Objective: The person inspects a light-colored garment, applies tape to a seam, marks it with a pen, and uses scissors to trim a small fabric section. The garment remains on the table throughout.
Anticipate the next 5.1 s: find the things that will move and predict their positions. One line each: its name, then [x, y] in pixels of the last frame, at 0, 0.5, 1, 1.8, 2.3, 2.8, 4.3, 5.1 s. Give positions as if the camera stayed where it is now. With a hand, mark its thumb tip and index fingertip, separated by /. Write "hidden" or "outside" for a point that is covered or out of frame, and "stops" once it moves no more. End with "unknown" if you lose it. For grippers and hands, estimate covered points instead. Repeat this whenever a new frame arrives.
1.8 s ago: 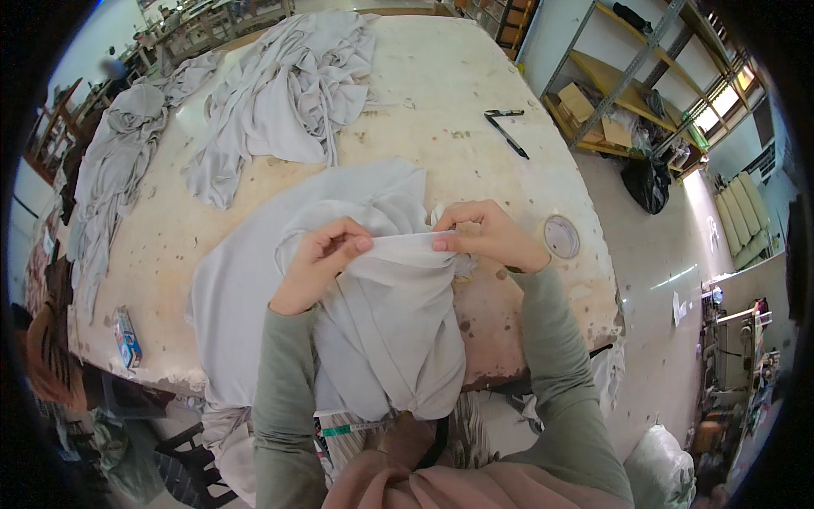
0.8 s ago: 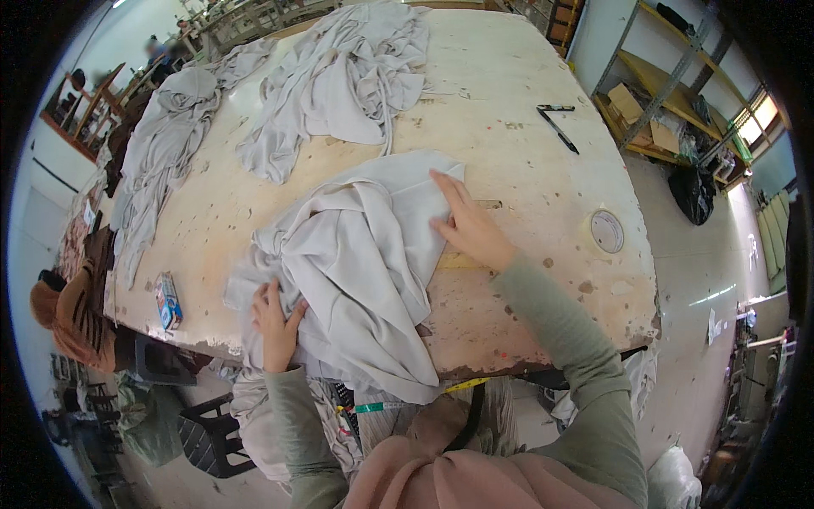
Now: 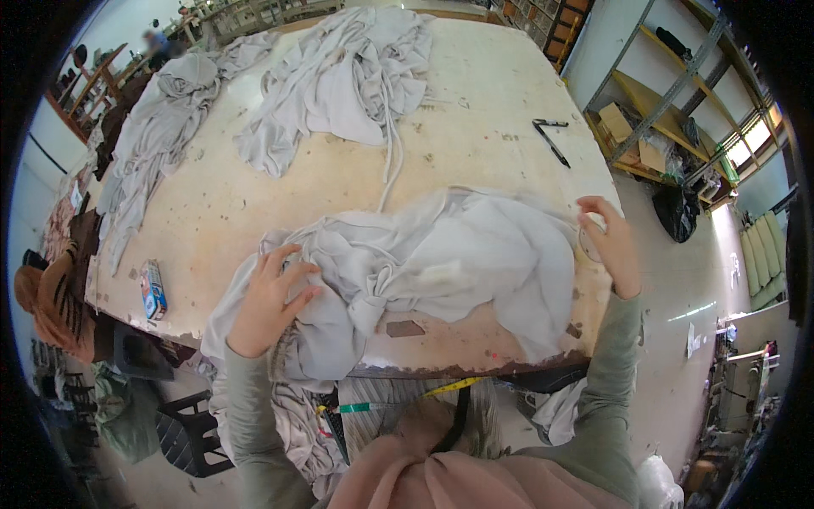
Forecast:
light grey garment: [401, 267] [413, 273] [417, 276] [410, 275] [382, 176] [347, 193] [327, 189] [380, 221]
roll of masking tape: [590, 238] [590, 238] [590, 238] [590, 238] [590, 238] [590, 238] [590, 238] [565, 254]
left hand: [311, 289]/[310, 268] [386, 254]/[392, 248] [418, 327]/[415, 315] [310, 301]/[306, 294] [247, 63]/[245, 56] [428, 263]/[433, 242] [370, 344]/[363, 315] [253, 337]/[237, 304]
right hand: [582, 217]/[580, 209] [480, 258]/[485, 244] [457, 323]/[456, 307] [485, 286]/[486, 284] [553, 250]/[547, 249] [466, 272]/[457, 258] [307, 255]/[299, 233] [573, 273]/[575, 259]

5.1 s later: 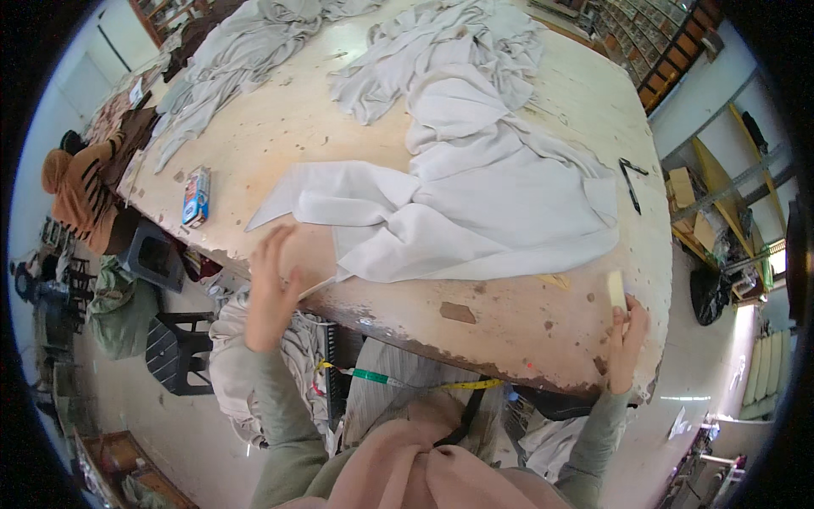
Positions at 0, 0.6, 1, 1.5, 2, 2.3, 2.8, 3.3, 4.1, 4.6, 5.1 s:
light grey garment: [464, 204] [464, 204] [464, 204] [464, 204] [472, 191] [440, 147] [438, 158] [430, 186] [505, 225] stops
roll of masking tape: [617, 293] [468, 315] [489, 301] [518, 404] [636, 307] [638, 305] [641, 314] stops
small piece of masking tape: hidden hidden [518, 328] [634, 299] [585, 252] [548, 221] [481, 174] [529, 94] [516, 221] [498, 301] [461, 338]
left hand: [297, 274]/[293, 236] [474, 367]/[470, 302] [482, 337]/[495, 298] [525, 422]/[526, 434] [478, 289]/[486, 259] [366, 65]/[360, 47] [404, 256]/[401, 246] [350, 137]/[365, 116] [445, 353]/[465, 333] [456, 352]/[466, 336] [433, 354]/[446, 338]
right hand: [618, 313]/[622, 301] [488, 339]/[483, 319] [513, 344]/[518, 335] [626, 296]/[633, 289] [617, 316]/[647, 300] [612, 308]/[655, 294] [472, 244]/[487, 183] [551, 156]/[546, 111] [615, 288]/[632, 242] [505, 312]/[509, 293] [465, 352]/[470, 316]

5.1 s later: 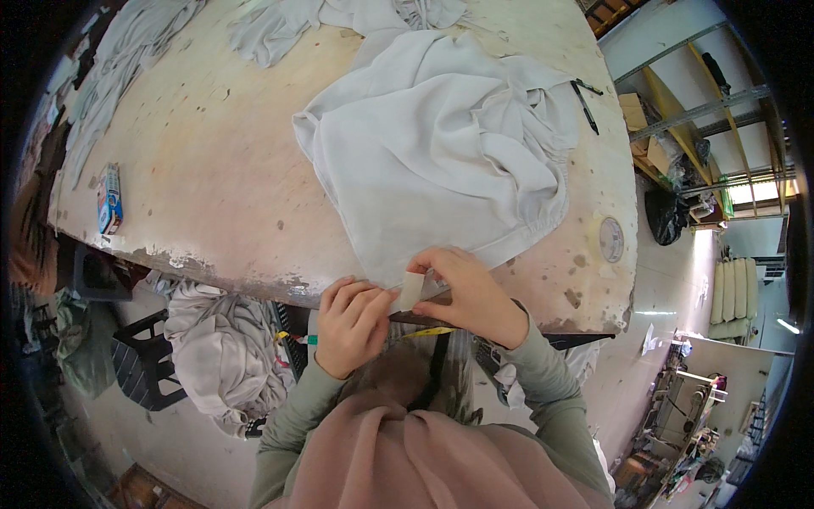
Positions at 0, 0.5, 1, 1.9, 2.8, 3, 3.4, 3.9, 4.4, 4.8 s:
black pen: [585, 108] [585, 108] [580, 98] [569, 168] [451, 258] [443, 262] [440, 261] [443, 258] stops
left hand: [383, 312]/[394, 293] [388, 325]/[397, 311] [398, 291]/[399, 277] [404, 300]/[402, 272] [408, 320]/[411, 312] [412, 326]/[411, 311] [414, 331]/[410, 311] [416, 337]/[408, 308] [403, 327]/[413, 301] [404, 328]/[413, 301]
right hand: [418, 304]/[417, 263] [402, 265]/[409, 245] [581, 111]/[589, 105] [582, 169]/[578, 141] [391, 279]/[417, 280] [388, 281]/[411, 280] [390, 277]/[412, 277] [393, 277]/[412, 275] [396, 270]/[415, 271] [393, 268]/[416, 271]

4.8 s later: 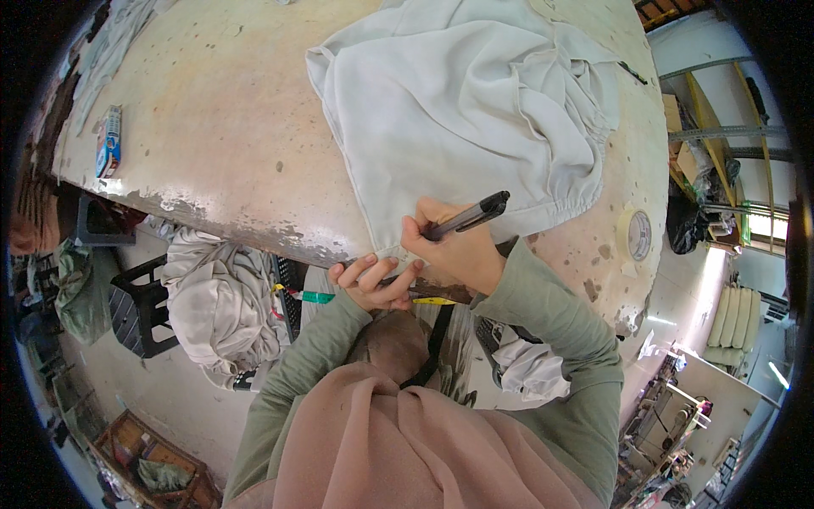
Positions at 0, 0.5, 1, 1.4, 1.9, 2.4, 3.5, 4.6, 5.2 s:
light grey garment: [460, 115] [459, 115] [461, 115] [461, 116] [461, 117] [460, 115] [512, 94] [588, 345] hidden
black pen: [464, 219] [470, 206] [463, 198] [462, 196] [465, 197] [466, 191] [594, 272] [656, 120] [656, 120]
left hand: [406, 295]/[420, 266] [406, 293]/[419, 262] [407, 293]/[417, 258] [407, 293]/[417, 258] [406, 293]/[418, 260] [407, 294]/[418, 260] [541, 262]/[568, 177] [483, 273]/[497, 249] [440, 7]/outside
right hand: [402, 227]/[428, 234] [411, 209]/[434, 223] [405, 209]/[429, 216] [405, 208]/[428, 216] [409, 205]/[430, 213] [412, 200]/[431, 207] [595, 223]/[594, 220] [570, 361]/[611, 321] [626, 250]/[645, 240]

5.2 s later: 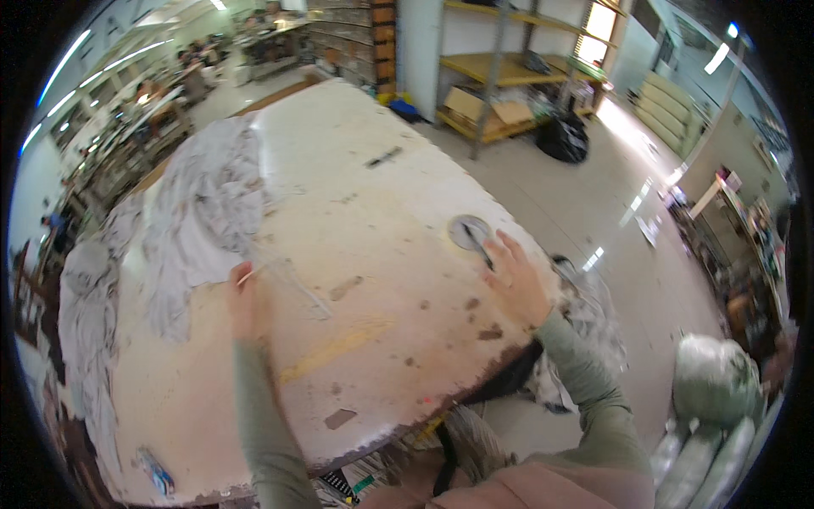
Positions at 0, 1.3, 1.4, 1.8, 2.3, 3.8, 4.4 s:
light grey garment with elastic waistband: hidden [217, 273] [225, 268] [224, 250] [192, 281] [298, 376] [119, 232]
left hand: [253, 277]/[252, 266] [364, 401]/[368, 385] [307, 355]/[306, 339] [202, 250]/[197, 255] [245, 342]/[252, 331] [259, 434]/[235, 414] [76, 391]/[63, 374]
right hand: [497, 271]/[500, 246] [278, 286]/[291, 249] [269, 309]/[267, 260] [260, 285]/[244, 260] [254, 240]/[245, 218] [427, 353]/[413, 317] [371, 135]/[346, 105]

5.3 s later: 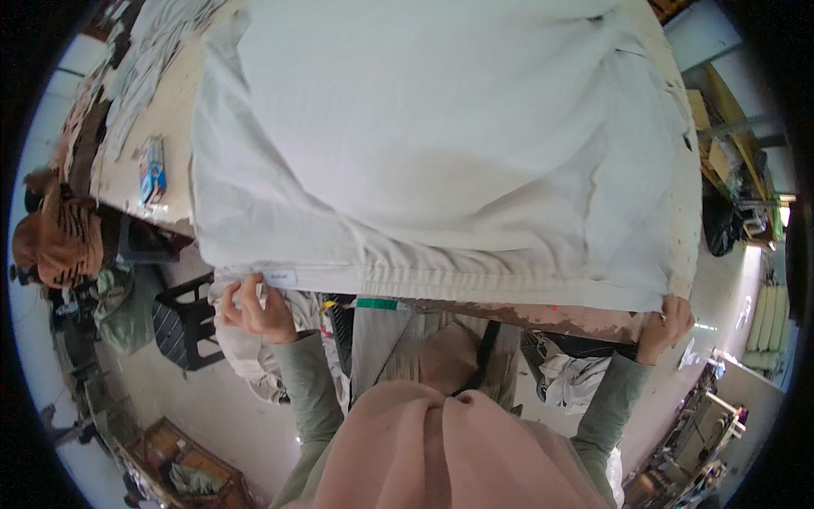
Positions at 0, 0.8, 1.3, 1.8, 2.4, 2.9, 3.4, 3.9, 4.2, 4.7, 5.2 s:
light grey garment with elastic waistband: [432, 153] [434, 148] [435, 157] [489, 167] [531, 177] [477, 146] [471, 156] [532, 165] [545, 160] [571, 122] [539, 52]
left hand: [261, 283]/[254, 275] [324, 290]/[308, 295] [284, 286]/[281, 290] [186, 265]/[178, 263] [204, 286]/[201, 275] [231, 187]/[229, 191] [230, 177]/[229, 186] [207, 183]/[212, 175] [207, 183]/[214, 172] [76, 162]/[82, 154] [444, 161]/[429, 117]
right hand: [658, 309]/[665, 301] [705, 270]/[708, 273] [709, 276]/[710, 282] [684, 312]/[689, 317] [671, 381]/[676, 382] [676, 284]/[671, 284] [678, 282]/[669, 284] [688, 283]/[662, 274] [682, 289]/[662, 277] [700, 357]/[695, 347] [515, 194]/[506, 169]

